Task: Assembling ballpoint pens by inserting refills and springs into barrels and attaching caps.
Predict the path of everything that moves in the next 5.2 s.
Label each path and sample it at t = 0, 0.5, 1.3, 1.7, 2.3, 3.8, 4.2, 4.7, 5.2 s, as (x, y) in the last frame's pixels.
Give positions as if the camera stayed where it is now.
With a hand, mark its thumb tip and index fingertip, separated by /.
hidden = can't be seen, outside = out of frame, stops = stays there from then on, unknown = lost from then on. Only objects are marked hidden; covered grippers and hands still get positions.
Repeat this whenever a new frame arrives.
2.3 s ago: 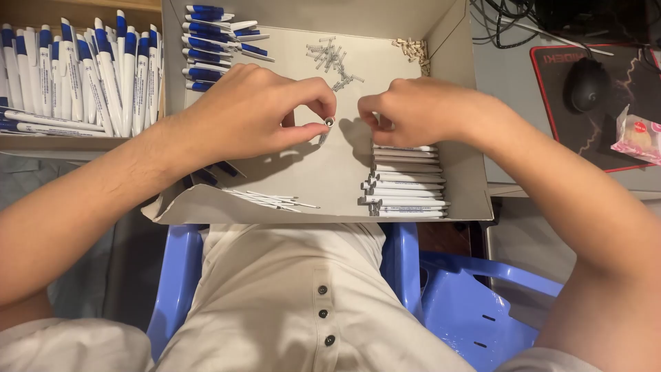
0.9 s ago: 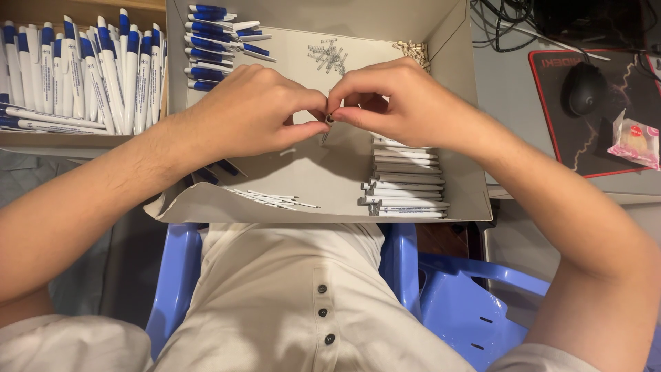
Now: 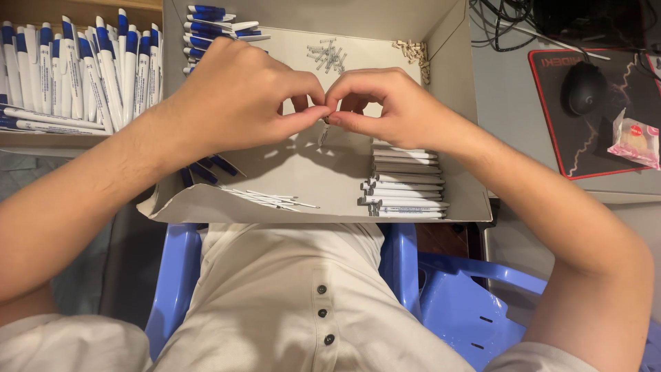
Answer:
white pen barrel: (323, 133) (324, 136) (324, 135) (325, 133) (325, 131) (352, 113) (352, 112) (347, 116) (340, 113)
blue pen cap with clip: hidden hidden (204, 141) (213, 146) (291, 97) (298, 111) stops
left hand: (317, 100)/(317, 107) (321, 100)/(300, 112) (208, 114)/(210, 120) (191, 119)/(194, 132) (278, 100)/(283, 90) (285, 116)/(278, 108) (299, 113)/(299, 101) (305, 129)/(308, 115) (318, 113)/(327, 119)
right hand: (331, 118)/(329, 115) (333, 122)/(331, 121) (330, 124)/(328, 121) (330, 119)/(315, 125) (328, 130)/(319, 126) (331, 118)/(318, 113) (332, 118)/(314, 112) (332, 120)/(339, 110) (338, 96)/(337, 81)

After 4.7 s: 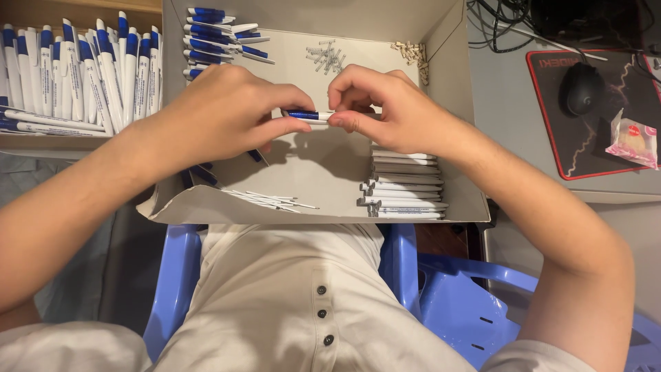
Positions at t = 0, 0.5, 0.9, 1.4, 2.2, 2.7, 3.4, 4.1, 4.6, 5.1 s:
white pen barrel: (346, 116) (339, 113) (335, 102) (347, 103) (350, 110) (353, 115) (355, 109) (356, 112) (352, 119) (352, 123)
blue pen cap with clip: (302, 115) (300, 112) (298, 109) (296, 106) (287, 118) (294, 121) (294, 116) (295, 119) (293, 123) (292, 125)
left hand: (304, 129)/(307, 115) (317, 113)/(326, 119) (310, 113)/(294, 107) (300, 114)/(287, 110) (276, 122)/(266, 139) (284, 125)/(277, 150) (281, 121)/(277, 141) (283, 123)/(278, 144) (282, 127)/(277, 147) (283, 130)/(283, 145)
right hand: (331, 120)/(338, 110) (336, 97)/(335, 82) (352, 92)/(349, 77) (384, 99)/(374, 93) (392, 108)/(389, 110) (388, 112)/(388, 115) (391, 114)/(385, 105) (391, 115)/(389, 108) (389, 123)/(386, 107) (387, 126)/(387, 120)

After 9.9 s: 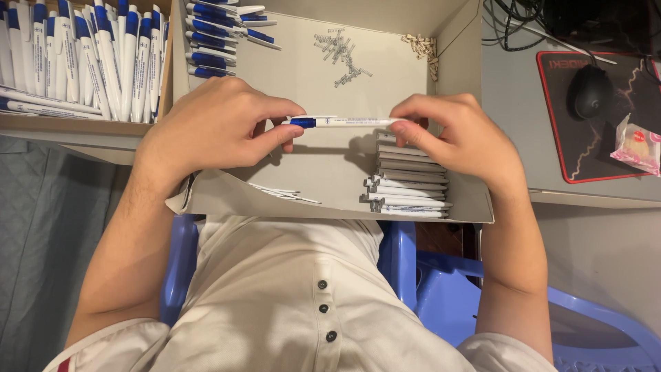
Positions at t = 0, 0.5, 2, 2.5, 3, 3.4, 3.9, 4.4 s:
white pen barrel: (362, 122) (362, 124) (362, 127) (362, 128) (363, 129) (365, 126) (304, 2) hidden
left hand: (295, 126)/(287, 145) (294, 127)/(284, 149) (295, 129)/(285, 149) (295, 130)/(285, 151) (295, 130)/(287, 148) (300, 127)/(288, 145) (149, 0)/outside unknown
right hand: (394, 124)/(393, 130) (394, 127)/(392, 132) (394, 127)/(399, 143) (392, 132)/(403, 150) (390, 137)/(401, 150) (399, 127)/(410, 156) (389, 140)/(398, 150) (389, 138)/(392, 147)

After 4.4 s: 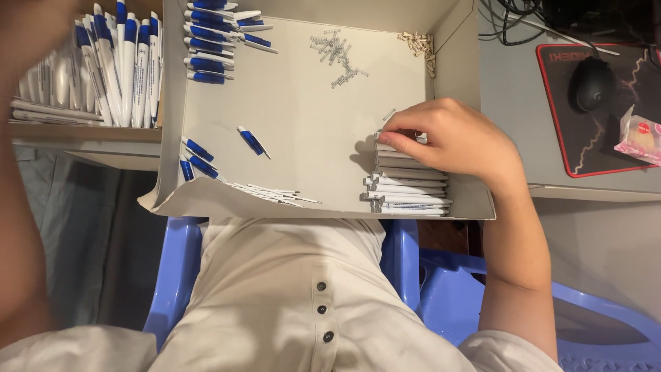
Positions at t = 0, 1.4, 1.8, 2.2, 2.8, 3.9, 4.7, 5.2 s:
thin white ink refill: hidden hidden hidden hidden (340, 131) (389, 123) (384, 127) (384, 128)
right hand: (385, 136)/(388, 145) (403, 130)/(395, 133) (403, 131)/(394, 133) (404, 132)/(395, 134) (395, 128)/(384, 133) (394, 122)/(383, 129) (394, 122)/(387, 133) (394, 125)/(388, 132)

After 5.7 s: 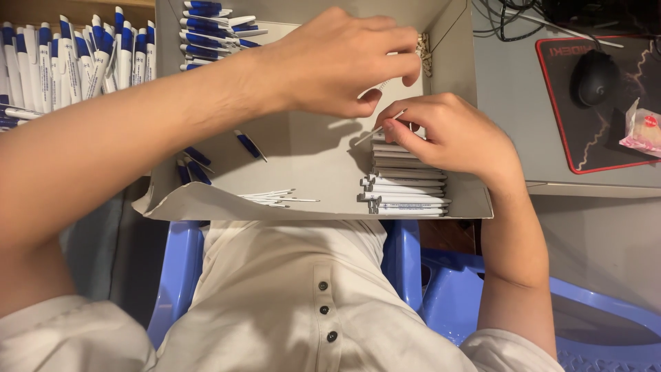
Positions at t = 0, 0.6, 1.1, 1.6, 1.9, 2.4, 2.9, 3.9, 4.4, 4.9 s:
thin white ink refill: (380, 127) (383, 137) (388, 139) (389, 141) (389, 142) (388, 145) (393, 127) (397, 118) (413, 80) (418, 75)
small metal spring: hidden hidden (391, 109) hidden hidden hidden hidden (398, 111) (409, 72) (411, 69)
left hand: (376, 94)/(396, 80) (374, 91)/(355, 90) (383, 96)/(361, 92) (391, 96)/(368, 96) (388, 93)/(367, 99) (375, 87)/(370, 107) (384, 101)/(370, 105) (386, 110)/(389, 116) (367, 73)/(388, 70) (358, 120)/(364, 116)
right hand: (391, 122)/(389, 137) (391, 129)/(387, 141) (386, 133)/(408, 145) (387, 135)/(418, 148) (387, 136)/(417, 148) (388, 139)/(409, 150) (393, 129)/(395, 141) (395, 120)/(393, 131) (412, 86)/(392, 86) (421, 85)/(425, 76)

